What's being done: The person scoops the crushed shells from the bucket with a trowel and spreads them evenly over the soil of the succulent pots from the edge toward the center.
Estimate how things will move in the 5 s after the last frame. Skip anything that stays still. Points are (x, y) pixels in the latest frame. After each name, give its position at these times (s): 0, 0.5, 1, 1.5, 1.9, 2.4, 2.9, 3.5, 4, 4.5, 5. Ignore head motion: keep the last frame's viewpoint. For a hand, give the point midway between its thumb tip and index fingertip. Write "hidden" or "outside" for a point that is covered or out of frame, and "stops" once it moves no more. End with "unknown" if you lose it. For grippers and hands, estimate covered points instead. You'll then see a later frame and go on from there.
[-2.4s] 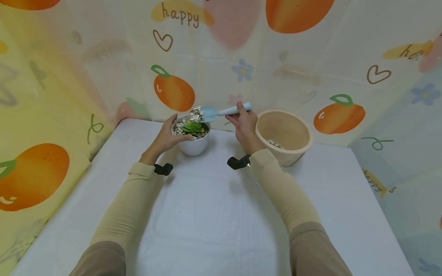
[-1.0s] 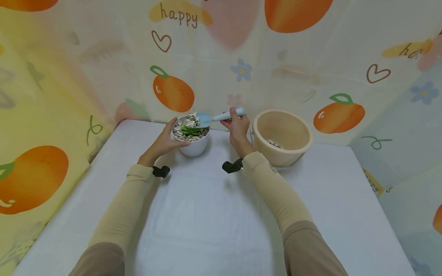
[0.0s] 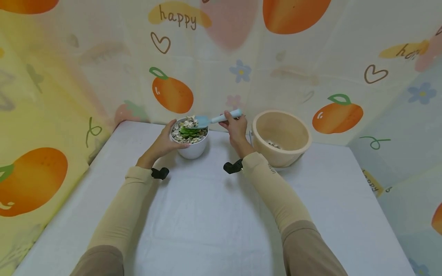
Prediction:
light blue trowel: (212, 120) (210, 120) (211, 121) (209, 120) (208, 120) (206, 120) (205, 120) stops
right hand: (222, 112) (220, 113) (220, 112) (219, 111) (215, 112) (213, 113) (210, 114) (205, 114) (206, 113) (205, 113) (201, 112)

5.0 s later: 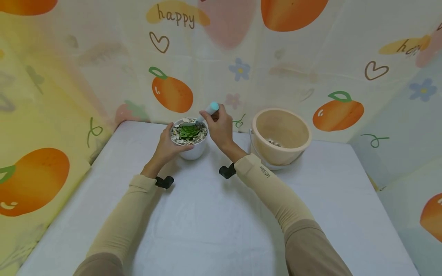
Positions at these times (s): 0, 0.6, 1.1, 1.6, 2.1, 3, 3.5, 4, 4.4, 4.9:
light blue trowel: (201, 117) (201, 116) (206, 115) (210, 118) (215, 119) (228, 120) (238, 117) (251, 114) (265, 112) (289, 110)
right hand: (200, 111) (199, 107) (205, 105) (211, 104) (219, 105) (233, 112) (246, 108) (260, 104) (274, 99) (299, 97)

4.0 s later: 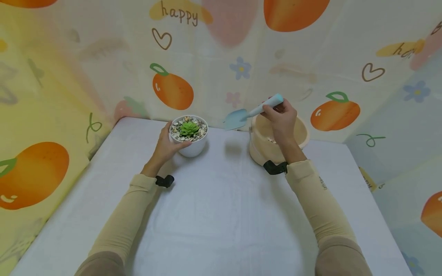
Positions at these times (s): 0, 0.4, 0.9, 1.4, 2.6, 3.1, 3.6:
light blue trowel: (251, 113) (265, 110) (289, 109) (289, 119) (280, 128) stops
right hand: (261, 103) (275, 98) (299, 96) (293, 108) (281, 123) (281, 125) (287, 123)

